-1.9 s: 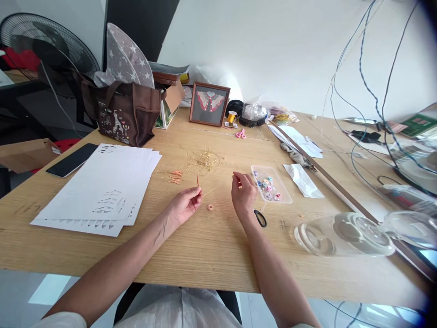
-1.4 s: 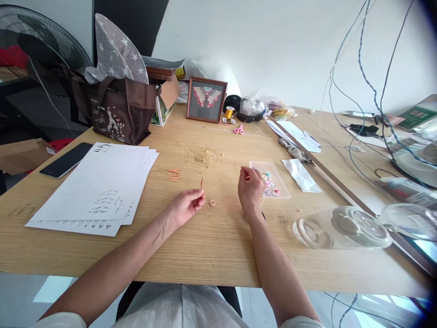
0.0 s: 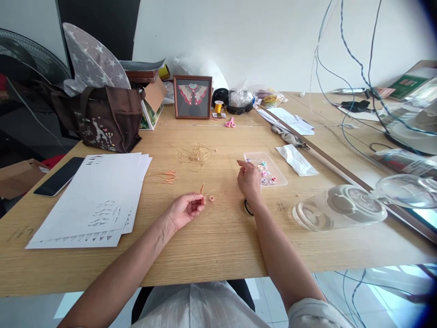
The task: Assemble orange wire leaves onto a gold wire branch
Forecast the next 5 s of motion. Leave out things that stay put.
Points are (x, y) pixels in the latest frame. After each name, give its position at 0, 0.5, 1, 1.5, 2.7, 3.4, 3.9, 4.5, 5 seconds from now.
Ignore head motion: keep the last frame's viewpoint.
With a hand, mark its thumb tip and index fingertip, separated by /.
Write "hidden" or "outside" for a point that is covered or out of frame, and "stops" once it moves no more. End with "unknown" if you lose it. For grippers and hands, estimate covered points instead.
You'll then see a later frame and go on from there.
black-handled scissors: (248, 208) (248, 208) (248, 208) (248, 208) (211, 210) (190, 205) (191, 205) (193, 205) (219, 192)
single orange wire leaf: (202, 189) (194, 182) (194, 182) (189, 181) (180, 175) (183, 177) (183, 176) stops
left hand: (202, 197)/(202, 199) (196, 190)/(196, 190) (197, 191)/(197, 194) (194, 188)/(191, 192) (184, 181)/(185, 184) stops
right hand: (243, 169)/(236, 161) (199, 191)/(194, 184) (201, 188)/(199, 193) (206, 183)/(201, 180) (216, 211)/(215, 199) (196, 202)/(198, 211) (194, 203)/(198, 212) (193, 203)/(198, 212) (220, 195)/(218, 192)

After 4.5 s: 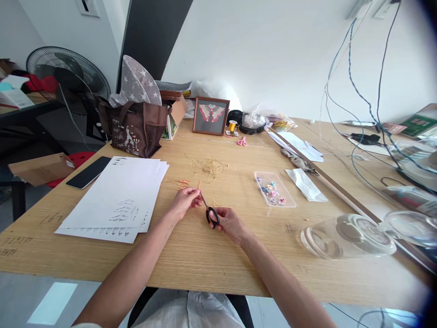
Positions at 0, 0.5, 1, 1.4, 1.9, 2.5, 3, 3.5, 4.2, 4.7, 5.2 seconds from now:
black-handled scissors: (210, 213) (232, 205) (241, 206) stops
single orange wire leaf: (199, 186) (198, 184) (197, 182) (186, 178) (183, 182) hidden hidden hidden hidden hidden hidden
left hand: (202, 191)/(203, 193) (201, 190)/(202, 192) (198, 189)/(198, 191) (186, 182)/(188, 185) (180, 191)/(181, 197) (180, 191)/(181, 190) (211, 215)/(208, 220) (206, 208)/(203, 220) (201, 205)/(202, 216) stops
right hand: (209, 212)/(212, 221) (232, 208)/(230, 205) (245, 210)/(242, 207) (221, 212)/(218, 207) (219, 213)/(216, 212) (224, 209)/(221, 209) (232, 196)/(229, 195) (205, 173)/(204, 175) (204, 158)/(200, 161) (189, 167)/(189, 167) (204, 166)/(202, 167)

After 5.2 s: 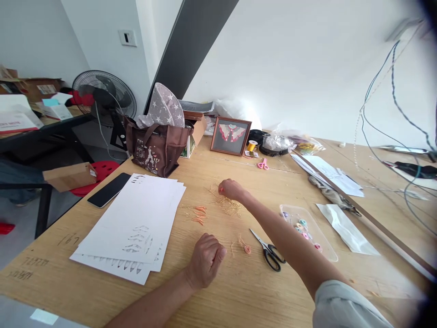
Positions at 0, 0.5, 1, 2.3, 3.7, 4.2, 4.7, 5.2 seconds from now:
right hand: (222, 192)/(220, 193) (234, 191)/(230, 192) (235, 194)/(232, 191) (238, 185)/(240, 188) (237, 189)/(238, 192) (238, 189)/(235, 190) (225, 190)/(225, 188) (236, 184)/(236, 188)

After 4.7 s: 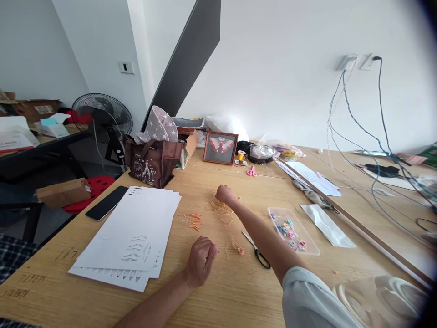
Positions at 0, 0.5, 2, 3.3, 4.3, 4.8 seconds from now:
left hand: (216, 247)/(220, 257) (215, 247)/(219, 258) (222, 231)/(222, 235) (214, 231)/(213, 239) (214, 231)/(212, 238) (206, 228)/(205, 232)
right hand: (218, 197)/(218, 195) (227, 191)/(228, 194) (226, 245)/(220, 247) (229, 247)/(224, 254) (234, 245)/(230, 251) (240, 243)/(235, 249)

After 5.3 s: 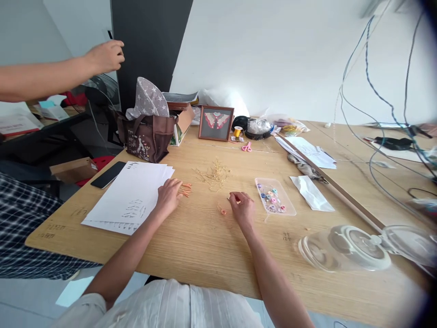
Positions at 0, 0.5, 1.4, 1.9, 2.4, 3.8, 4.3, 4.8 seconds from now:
bunch of orange wire leaves: (185, 190) (186, 187) (187, 187) (201, 183) (210, 194) (214, 198) (208, 197) (209, 197)
left hand: (180, 192)/(184, 183) (184, 188)/(185, 186) (181, 184)/(181, 189) (196, 189)/(196, 192) (208, 201)/(206, 204) (209, 205)/(210, 207) stops
right hand: (233, 195)/(229, 197) (234, 196)/(229, 197) (236, 196)/(232, 200) (238, 195)/(235, 190) (216, 196)/(215, 192) (209, 202)/(209, 203) (206, 204)/(207, 198) (208, 203)/(207, 202)

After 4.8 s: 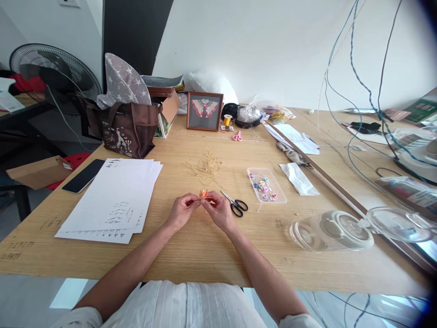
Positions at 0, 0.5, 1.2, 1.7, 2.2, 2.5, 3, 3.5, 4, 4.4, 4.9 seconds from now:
bunch of orange wire leaves: (203, 195) (203, 194) (202, 192) (197, 189) (196, 189) (196, 191) (204, 195) (208, 195) (200, 189) (200, 191) (201, 193)
right hand: (202, 201)/(200, 199) (201, 200)/(204, 203) (202, 198)/(202, 200) (200, 201)/(199, 199) (196, 204)/(193, 207) (195, 205)/(193, 212) (198, 202)/(200, 198) stops

